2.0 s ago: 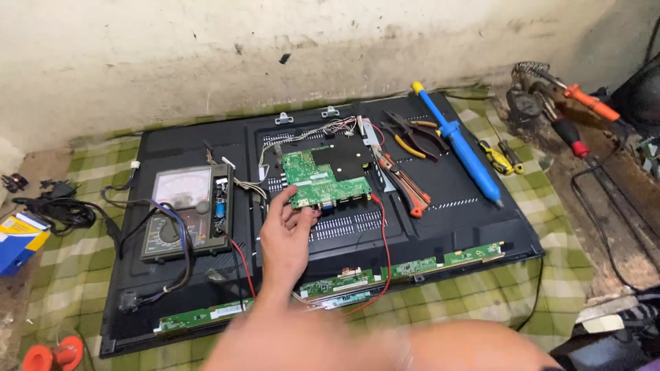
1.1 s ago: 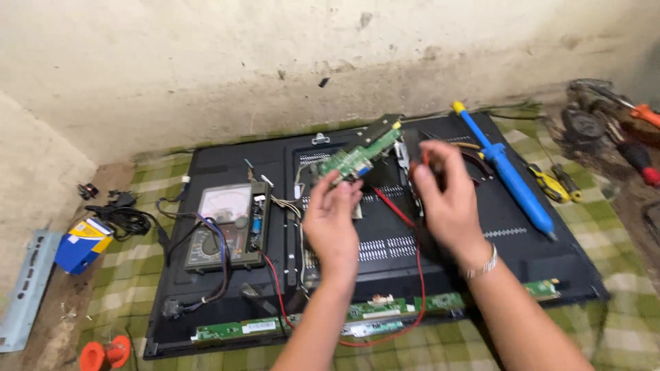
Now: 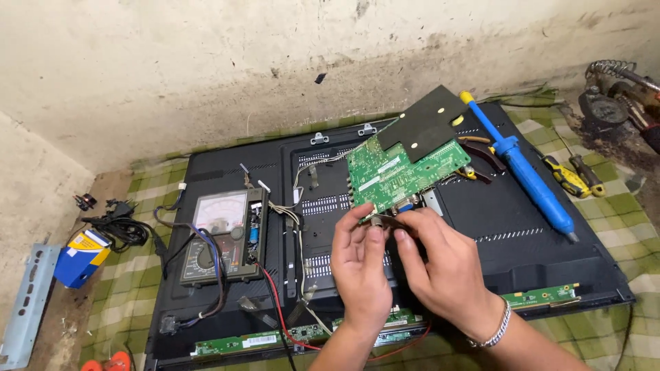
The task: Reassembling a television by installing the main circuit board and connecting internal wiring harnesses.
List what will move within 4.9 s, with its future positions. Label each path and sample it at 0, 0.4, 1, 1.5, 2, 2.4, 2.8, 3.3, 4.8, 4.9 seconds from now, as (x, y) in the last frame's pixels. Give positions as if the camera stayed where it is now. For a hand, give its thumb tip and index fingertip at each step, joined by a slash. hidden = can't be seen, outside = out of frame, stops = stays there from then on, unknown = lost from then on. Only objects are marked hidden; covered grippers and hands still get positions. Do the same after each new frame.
green main circuit board with black insulating sheet: (407, 157) (411, 170) (407, 184) (404, 187) (404, 188) (407, 186) (403, 188) (406, 187) (395, 187) (384, 168)
left hand: (379, 233)/(371, 207) (383, 233)/(374, 209) (385, 225)/(379, 202) (369, 231)/(366, 212) (373, 228)/(367, 209) (372, 234)/(372, 217) (372, 232)/(351, 208) (377, 227)/(364, 197) (344, 213)/(360, 222) (344, 216)/(359, 221)
right hand: (402, 237)/(398, 218) (396, 235)/(397, 224) (400, 230)/(400, 218) (400, 232)/(401, 219) (392, 239)/(388, 229) (386, 241)/(384, 241) (384, 242)/(383, 235) (389, 238)/(384, 232) (398, 229)/(385, 232) (399, 238)/(385, 241)

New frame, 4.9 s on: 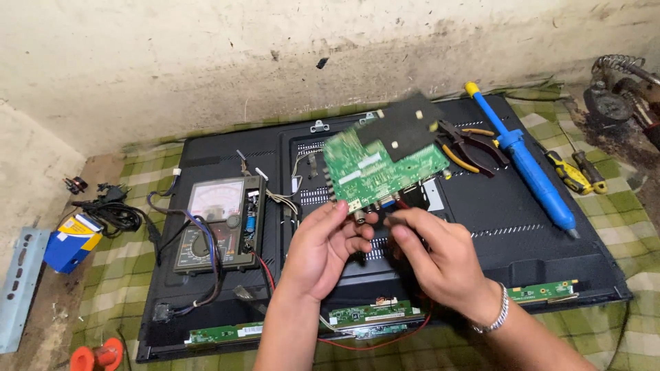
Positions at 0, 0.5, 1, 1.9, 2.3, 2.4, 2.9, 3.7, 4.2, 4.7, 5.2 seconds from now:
green main circuit board with black insulating sheet: (384, 155) (399, 138) (403, 134) (402, 135) (397, 131) (392, 128) (396, 129) (382, 144) stops
orange and black utility knife: (397, 222) (401, 228) (399, 227) (398, 224) (396, 228) (395, 227) (398, 228) (478, 226) (480, 222) (482, 215) (483, 217)
left hand: (341, 204)/(357, 209) (363, 211)/(374, 203) (365, 213)/(377, 202) (361, 211)/(375, 203) (363, 214)/(376, 206) (362, 214)/(374, 206) (368, 219)/(378, 207) (362, 210)/(369, 200) (364, 210)/(371, 203) stops
right hand: (399, 227)/(384, 229) (400, 227)/(394, 223) (398, 226)/(399, 231) (398, 227)/(392, 223) (395, 227)/(392, 220) (394, 228)/(391, 223) (401, 230)/(398, 225) (396, 216)/(389, 221) (395, 214)/(391, 220) (398, 217)/(395, 221) (396, 210)/(390, 214)

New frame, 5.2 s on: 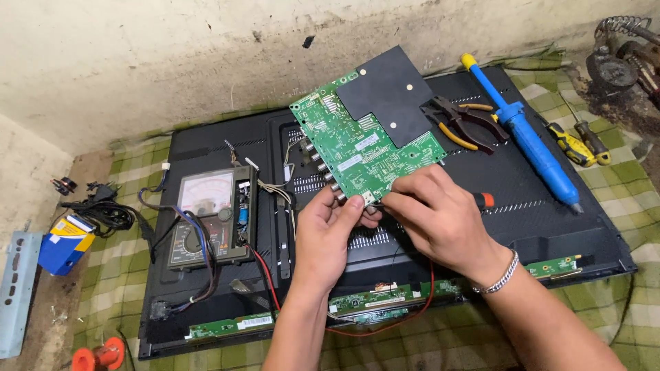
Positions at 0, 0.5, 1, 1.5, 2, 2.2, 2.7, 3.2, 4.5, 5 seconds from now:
green main circuit board with black insulating sheet: (368, 128) (372, 129) (373, 130) (367, 132) (365, 137) (360, 139) (339, 146) (339, 133) stops
orange and black utility knife: (480, 200) (478, 190) (477, 188) (475, 194) (469, 199) (465, 194) (437, 182) (439, 183) stops
left hand: (358, 198)/(363, 192) (359, 198)/(364, 191) (357, 196)/(363, 192) (357, 198)/(363, 194) (356, 196)/(361, 192) (350, 194)/(355, 189) (333, 192)/(340, 189) (328, 189)/(336, 185) (336, 193)/(342, 188) (334, 192)/(340, 187)
right hand: (388, 196)/(382, 202) (387, 200)/(384, 204) (385, 203)/(382, 209) (384, 200)/(382, 204) (381, 200)/(375, 204) (376, 199)/(373, 201) (358, 200)/(362, 200) (352, 197)/(352, 198) (357, 198)/(360, 204) (357, 196)/(357, 198)

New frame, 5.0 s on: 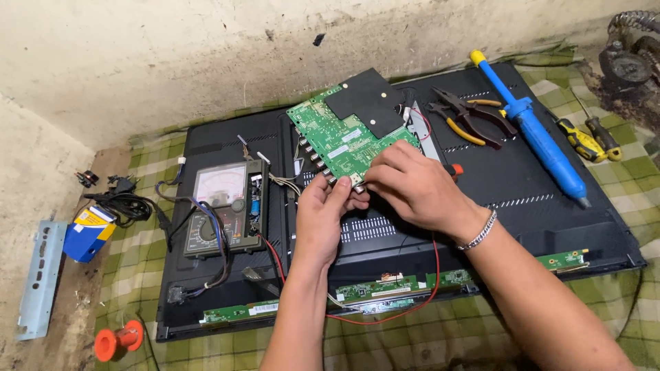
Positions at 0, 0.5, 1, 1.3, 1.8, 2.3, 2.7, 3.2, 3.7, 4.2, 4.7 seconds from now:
green main circuit board with black insulating sheet: (353, 126) (354, 125) (352, 122) (347, 115) (352, 99) (351, 97) (356, 94) (345, 99) (350, 104) (328, 100) (354, 101)
orange and black utility knife: (451, 170) (456, 170) (454, 175) (457, 179) (454, 174) (459, 182) (375, 184) (367, 179) (452, 191) (367, 193) (452, 182)
left hand: (345, 181)/(351, 176) (348, 181)/(354, 177) (345, 180)/(351, 174) (334, 174)/(344, 172) (340, 177)/(350, 174) (339, 175)/(347, 178) (340, 176)/(347, 179) (335, 175)/(344, 178) (336, 176)/(344, 178) (318, 178)/(331, 178) (327, 179)/(339, 180)
right hand: (368, 182)/(368, 184) (369, 180)/(372, 183) (367, 178)/(369, 183) (379, 172)/(375, 172) (373, 171)/(369, 174) (374, 172)/(373, 177) (377, 175)/(376, 180) (372, 175)/(368, 179) (371, 177)/(369, 183) (373, 189)/(365, 185) (371, 190)/(363, 183)

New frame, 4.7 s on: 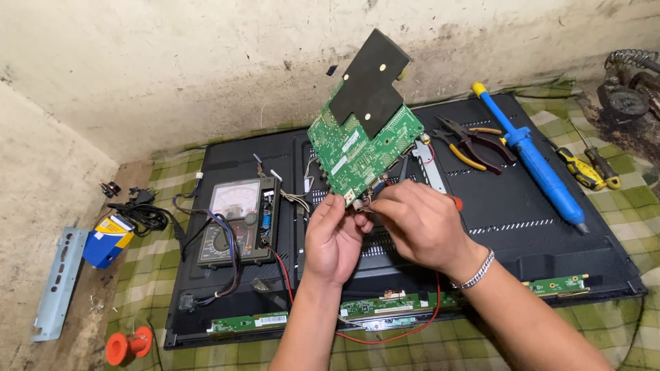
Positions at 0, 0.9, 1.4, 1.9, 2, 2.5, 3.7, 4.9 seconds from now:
green main circuit board with black insulating sheet: (364, 126) (382, 134) (375, 128) (373, 130) (373, 128) (374, 126) (384, 131) (359, 123)
orange and black utility knife: (454, 203) (447, 197) (453, 195) (450, 194) (452, 195) (451, 195) (384, 212) (446, 197)
left hand: (336, 197)/(348, 198) (341, 197)/(347, 204) (342, 198)/(348, 205) (343, 198)/(348, 205) (345, 198)/(349, 205) (345, 199)/(349, 206) (349, 204)/(359, 207) (348, 204)/(360, 200)

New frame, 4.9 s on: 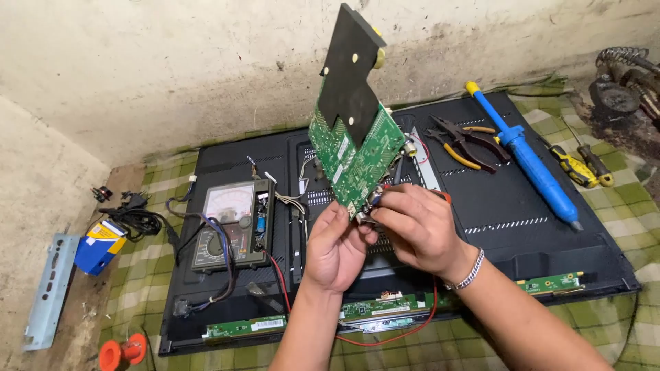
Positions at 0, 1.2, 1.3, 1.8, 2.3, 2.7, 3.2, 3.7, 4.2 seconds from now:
green main circuit board with black insulating sheet: (354, 124) (342, 126) (340, 133) (328, 144) (344, 147) (348, 154) (346, 154) (339, 161) (302, 177)
orange and black utility knife: (442, 198) hidden hidden (415, 209) (414, 203) (405, 206) (394, 209) (389, 221) (422, 212)
left hand: (344, 206)/(355, 202) (335, 201)/(346, 202) (332, 200)/(345, 196) (321, 195)/(336, 191) (328, 195)/(345, 195) (337, 202)/(354, 204) (356, 192)/(375, 201) (330, 196)/(334, 182) (327, 203)/(310, 186)
right hand: (382, 212)/(367, 211) (394, 197)/(386, 200) (403, 192)/(395, 191) (395, 185)/(393, 184) (395, 180)/(391, 178) (366, 202)/(371, 176) (357, 213)/(373, 158) (358, 231)/(354, 180) (342, 260)/(347, 234)

